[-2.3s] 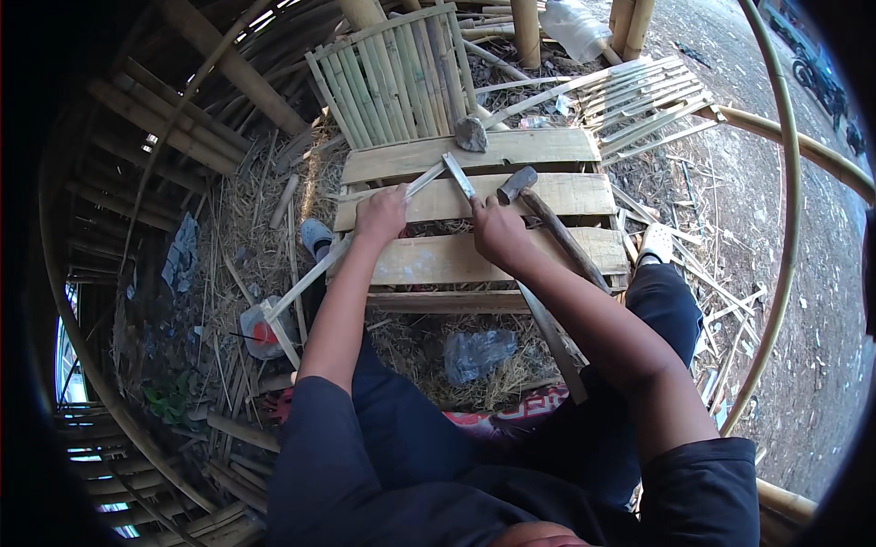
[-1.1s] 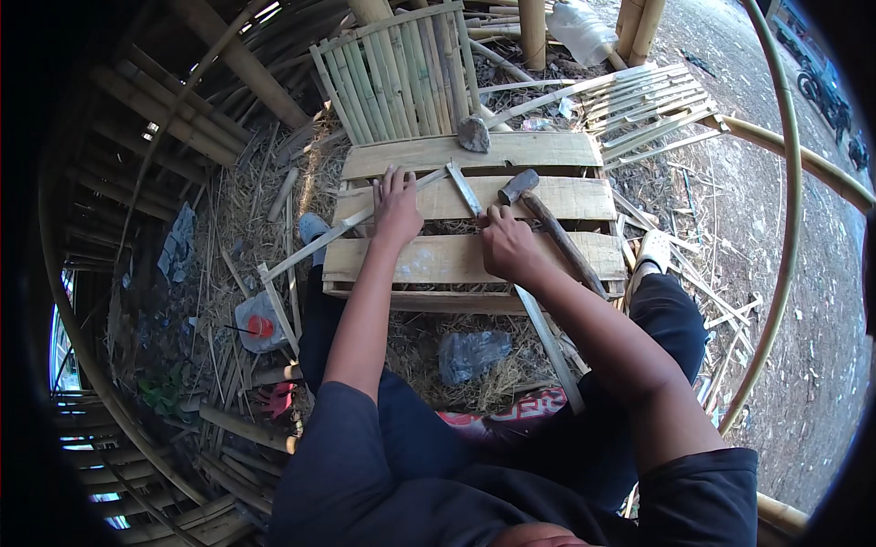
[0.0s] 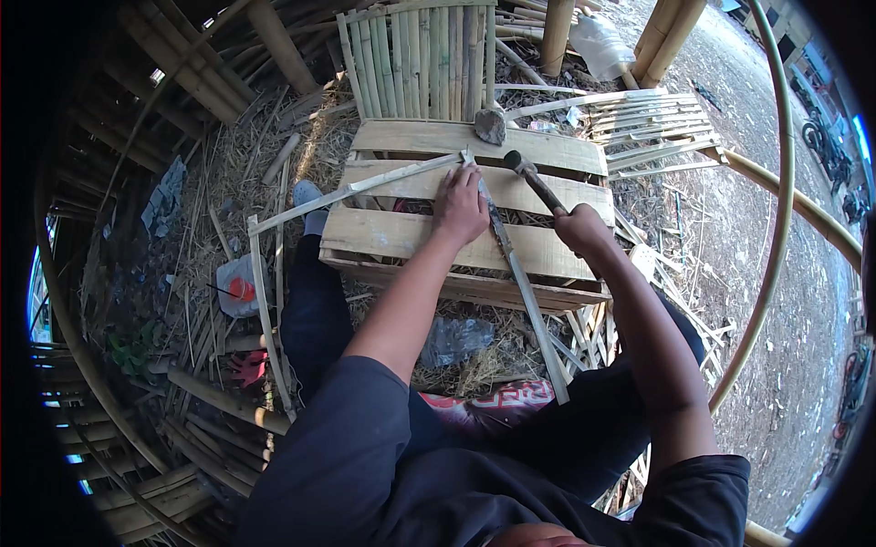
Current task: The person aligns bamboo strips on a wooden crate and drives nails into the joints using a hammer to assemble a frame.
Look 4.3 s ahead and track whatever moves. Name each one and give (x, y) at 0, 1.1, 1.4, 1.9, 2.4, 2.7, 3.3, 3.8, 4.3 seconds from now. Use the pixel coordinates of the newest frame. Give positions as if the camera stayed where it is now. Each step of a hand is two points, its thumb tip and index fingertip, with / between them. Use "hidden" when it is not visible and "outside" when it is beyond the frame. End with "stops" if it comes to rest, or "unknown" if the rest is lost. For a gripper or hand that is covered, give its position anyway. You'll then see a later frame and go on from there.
hammer with wooden handle: (545, 193) (502, 150) (501, 157) (512, 108) (519, 79) (516, 109) (503, 125) (577, 170) (566, 191)
bamboo strip with dark stain: (517, 271) (515, 266) (516, 268) (514, 268) (511, 269) (509, 270) (509, 270) (506, 270) (501, 264)
right hand: (553, 212)/(566, 234) (501, 151)/(518, 192) (498, 166)/(521, 197) (515, 112)/(527, 157) (518, 80)/(533, 129) (516, 108)/(529, 151) (496, 137)/(525, 169) (578, 188)/(601, 220) (575, 214)/(583, 213)

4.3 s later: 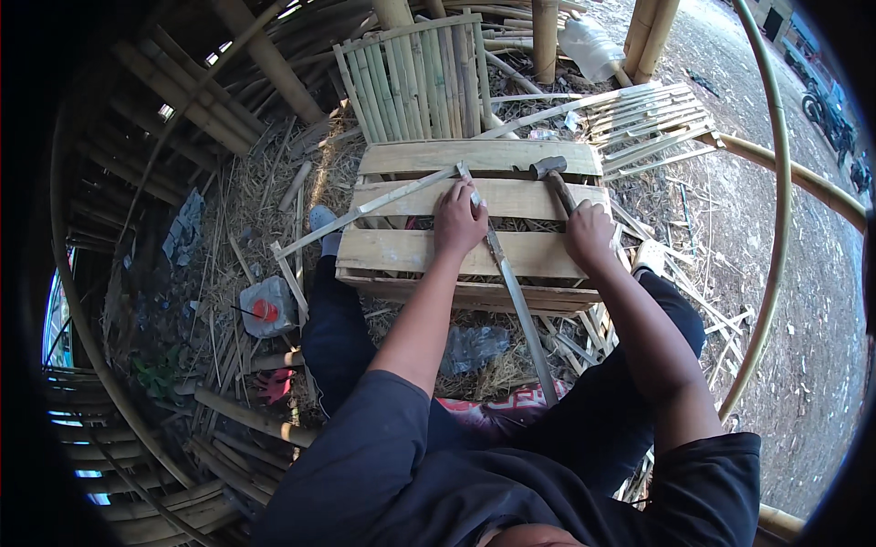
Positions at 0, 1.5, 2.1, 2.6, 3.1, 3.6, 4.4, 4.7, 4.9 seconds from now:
L-shaped joined bamboo frame piece: (349, 216) (337, 224) (336, 227) (333, 228) (334, 228) (336, 227) (326, 214) (327, 152) (355, 123)
bamboo strip with dark stain: (506, 271) (469, 183) (465, 183) (475, 186) (540, 180) (511, 182) (498, 167) (503, 186) (499, 188)
left hand: (482, 202)/(474, 188) (399, 193)/(399, 181) stops
right hand: (574, 216)/(582, 215) (511, 245)/(533, 256) (513, 251)/(535, 262) (511, 247)/(530, 261) (505, 252)/(526, 255) (507, 250)/(527, 256) (511, 226)/(527, 227) (507, 213)/(513, 207) (498, 212)/(494, 226)

